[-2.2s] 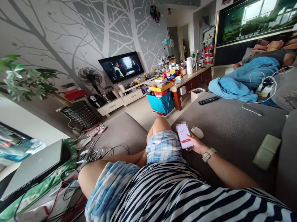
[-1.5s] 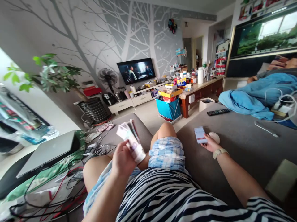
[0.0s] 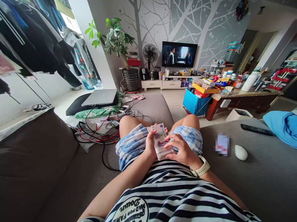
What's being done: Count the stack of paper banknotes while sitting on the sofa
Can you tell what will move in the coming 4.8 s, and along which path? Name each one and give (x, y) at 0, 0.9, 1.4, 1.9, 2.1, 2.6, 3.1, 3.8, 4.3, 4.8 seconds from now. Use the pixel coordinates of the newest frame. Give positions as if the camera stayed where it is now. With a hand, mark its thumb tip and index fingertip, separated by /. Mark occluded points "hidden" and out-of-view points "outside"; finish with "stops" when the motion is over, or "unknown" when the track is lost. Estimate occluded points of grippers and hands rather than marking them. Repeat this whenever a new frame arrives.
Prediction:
stack of paper banknotes: (161, 142) (162, 142) (164, 142) (177, 131) (177, 134) (181, 135) (171, 134) (170, 135) (169, 135) (170, 137)
left hand: (157, 130)/(159, 124) (156, 129)/(160, 125) (161, 134)/(161, 123) (175, 130)/(174, 125) (175, 132)/(176, 131) (183, 138)/(186, 141) (172, 135)/(173, 134) (167, 133)/(171, 133) (169, 133)/(172, 134) (170, 135)/(172, 134)
right hand: (165, 156)/(165, 149) (165, 158)/(165, 148) (169, 139)/(170, 134) (182, 133)/(179, 130) (179, 134)/(176, 131) (181, 131)/(178, 133) (179, 132)/(180, 135) (179, 134)/(176, 136) (180, 133)/(179, 140) (179, 133)/(180, 140)

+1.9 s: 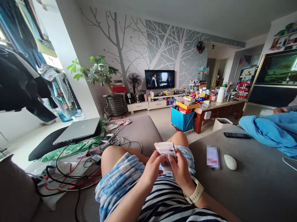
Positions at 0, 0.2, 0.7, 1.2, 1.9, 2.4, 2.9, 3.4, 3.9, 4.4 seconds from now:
stack of paper banknotes: (166, 154) (166, 157) (170, 158) (160, 159) (159, 160) (159, 160) (160, 162) (161, 168) stops
left hand: (163, 154)/(163, 148) (163, 156)/(165, 154) (172, 161)/(176, 163) (162, 160)/(163, 158) (156, 159)/(161, 157) (158, 159)/(162, 158) (160, 159)/(162, 158) (159, 159)/(163, 156) (161, 159)/(163, 156) (163, 161)/(163, 158)
right hand: (170, 155)/(168, 153) (168, 158)/(165, 155) (169, 153)/(167, 156) (168, 155)/(170, 157) (168, 158)/(166, 160) (169, 156)/(169, 164) (168, 156)/(171, 163) (169, 158)/(166, 161) (172, 156)/(170, 168) (169, 155)/(170, 161)

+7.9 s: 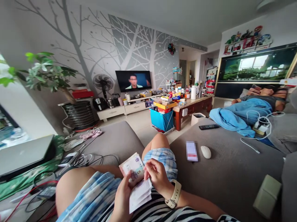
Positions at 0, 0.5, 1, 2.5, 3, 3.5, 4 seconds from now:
left hand: (134, 174)/(136, 169) (137, 175)/(137, 171) (133, 173)/(138, 167) (136, 176)/(139, 176) (135, 173)/(139, 170) stops

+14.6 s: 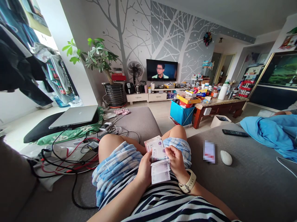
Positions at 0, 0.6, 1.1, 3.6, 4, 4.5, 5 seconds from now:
right hand: (166, 148)/(167, 156) (166, 148)/(168, 156) (166, 148)/(167, 154) (181, 153)/(168, 133) (166, 145)/(167, 149) (165, 147)/(166, 153) (165, 147)/(164, 152)

